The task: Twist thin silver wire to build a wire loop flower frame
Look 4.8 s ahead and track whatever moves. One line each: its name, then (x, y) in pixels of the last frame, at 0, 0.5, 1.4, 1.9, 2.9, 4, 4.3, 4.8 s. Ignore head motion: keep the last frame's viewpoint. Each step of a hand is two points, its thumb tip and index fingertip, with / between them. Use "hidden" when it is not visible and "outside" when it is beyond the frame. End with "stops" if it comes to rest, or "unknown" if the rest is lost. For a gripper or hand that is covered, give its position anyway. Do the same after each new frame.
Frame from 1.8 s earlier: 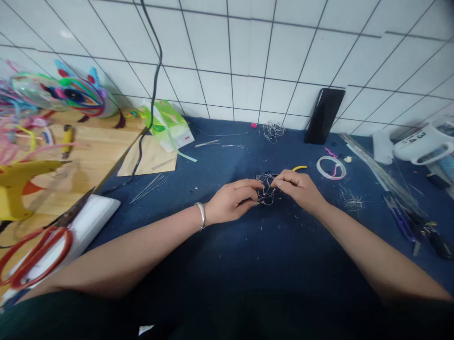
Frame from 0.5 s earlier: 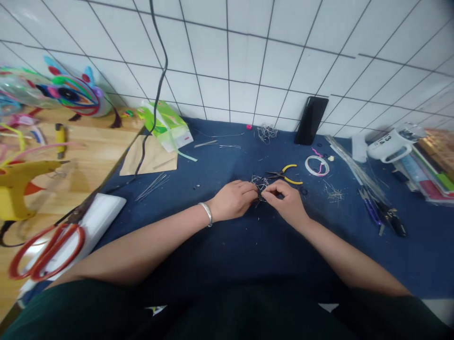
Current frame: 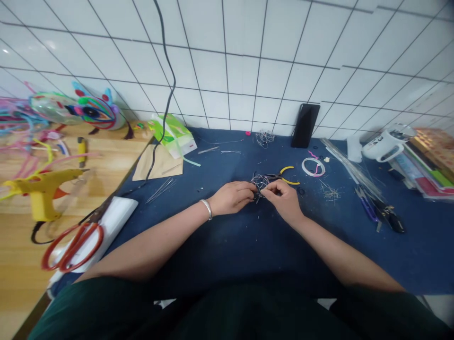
left hand: (250, 200)/(254, 200) (257, 191)/(254, 192) stops

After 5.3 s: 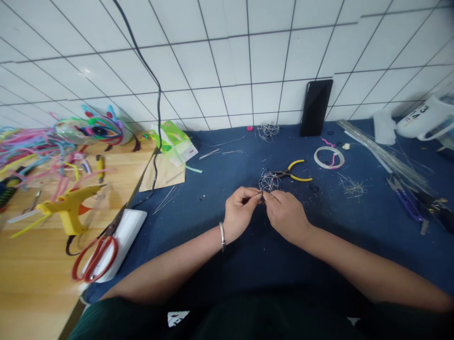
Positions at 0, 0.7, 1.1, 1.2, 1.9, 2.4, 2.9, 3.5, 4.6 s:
left hand: (261, 195)/(260, 199) (261, 195)/(259, 198) (261, 196)/(257, 199) (261, 196)/(257, 199) (263, 202)/(260, 204) (263, 204)/(263, 205) (261, 198)/(259, 200) (251, 187)/(249, 191) (269, 164)/(270, 157)
right hand: (269, 202)/(263, 194) (269, 204)/(263, 196) (269, 204)/(264, 200) (270, 202)/(266, 198) (272, 200)/(267, 204) (272, 202)/(271, 204) (275, 198)/(275, 199) (275, 204)/(272, 207) (321, 194)/(319, 191)

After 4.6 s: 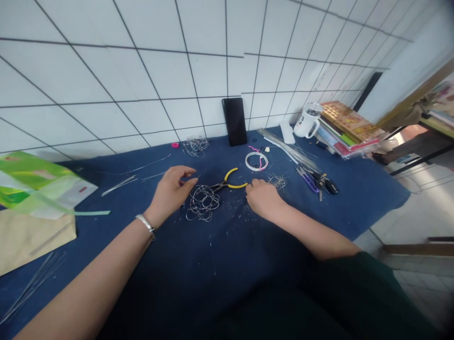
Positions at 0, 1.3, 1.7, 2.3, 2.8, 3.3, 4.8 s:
silver wire loop flower frame: (203, 202) (204, 201) (204, 200) (204, 199) (190, 201) stops
thin black wrapping strip: hidden (247, 190) (242, 191) (219, 207) (192, 203) (197, 203) (192, 212)
left hand: (196, 181)/(197, 173) (190, 216)/(194, 212) (189, 216)/(195, 211) (194, 210)/(198, 209) (182, 209)/(185, 210) (185, 214)/(188, 217) (175, 211)/(180, 211)
right hand: (252, 195)/(251, 192) (250, 191)/(248, 190) (244, 191)/(246, 192) (223, 206)/(226, 208) (204, 201)/(200, 201) (208, 201)/(204, 202) (200, 209)/(200, 207)

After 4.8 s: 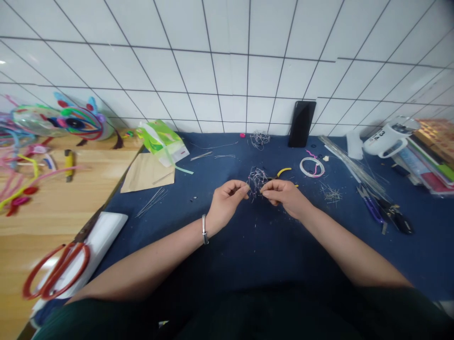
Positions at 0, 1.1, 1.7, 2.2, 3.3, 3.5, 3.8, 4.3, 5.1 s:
left hand: (248, 188)/(248, 189) (252, 191)/(256, 191) (255, 194)/(254, 195) (256, 195)/(258, 193) (255, 197)/(259, 194) (255, 195)/(259, 193) (255, 196)/(259, 194) (255, 197)/(259, 196) (256, 201)/(263, 196)

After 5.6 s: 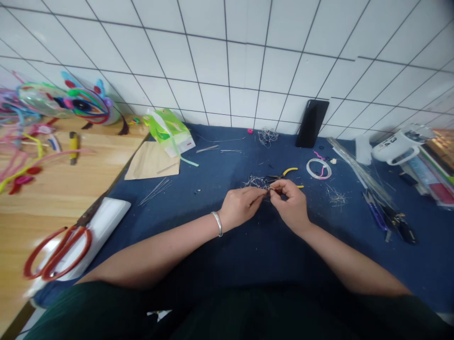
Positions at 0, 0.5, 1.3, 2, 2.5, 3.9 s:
silver wire loop flower frame: (256, 184) (258, 184) (261, 184) (261, 192) (258, 202) (256, 209)
thin black wrapping strip: (268, 191) (268, 191) (268, 187) (263, 193) (263, 194) (261, 197)
left hand: (261, 198)/(267, 193) (262, 195)/(268, 191) (262, 193)/(267, 188) (257, 194)/(259, 197) (260, 199)/(263, 200) (260, 194)/(256, 198)
right hand: (274, 192)/(271, 186) (272, 193)/(271, 186) (272, 192)/(273, 185) (267, 197)/(267, 191) (268, 198)/(267, 193) (266, 197)/(266, 196)

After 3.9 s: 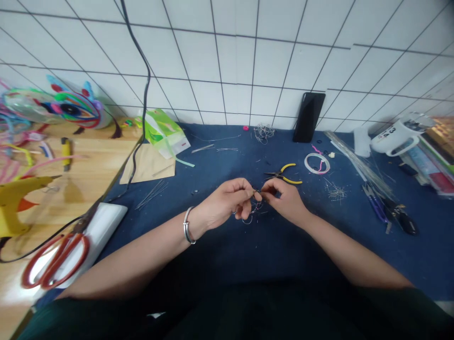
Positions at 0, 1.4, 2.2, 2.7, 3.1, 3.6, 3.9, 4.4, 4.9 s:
silver wire loop flower frame: (253, 208) (248, 206) (241, 228) (241, 224) (247, 222) (243, 225) (249, 213) (244, 205) (251, 202)
thin black wrapping strip: (258, 195) (259, 192) (256, 202) (254, 195) (253, 200) (256, 204) (255, 199) (247, 188) (228, 173)
left hand: (256, 192)/(252, 197) (257, 196)/(261, 174) (257, 207)/(261, 193) (248, 205)/(255, 190) (252, 201)/(257, 189) (255, 206)/(261, 199) (252, 198)/(253, 190) (243, 182)/(240, 176) (213, 155)/(196, 148)
right hand: (264, 195)/(263, 194) (257, 199)/(264, 189) (258, 199)/(262, 196) (263, 196)/(258, 195) (261, 205)/(254, 200) (260, 212)/(258, 213) (263, 200)/(262, 202) (247, 196)/(246, 182) (250, 194)/(244, 190)

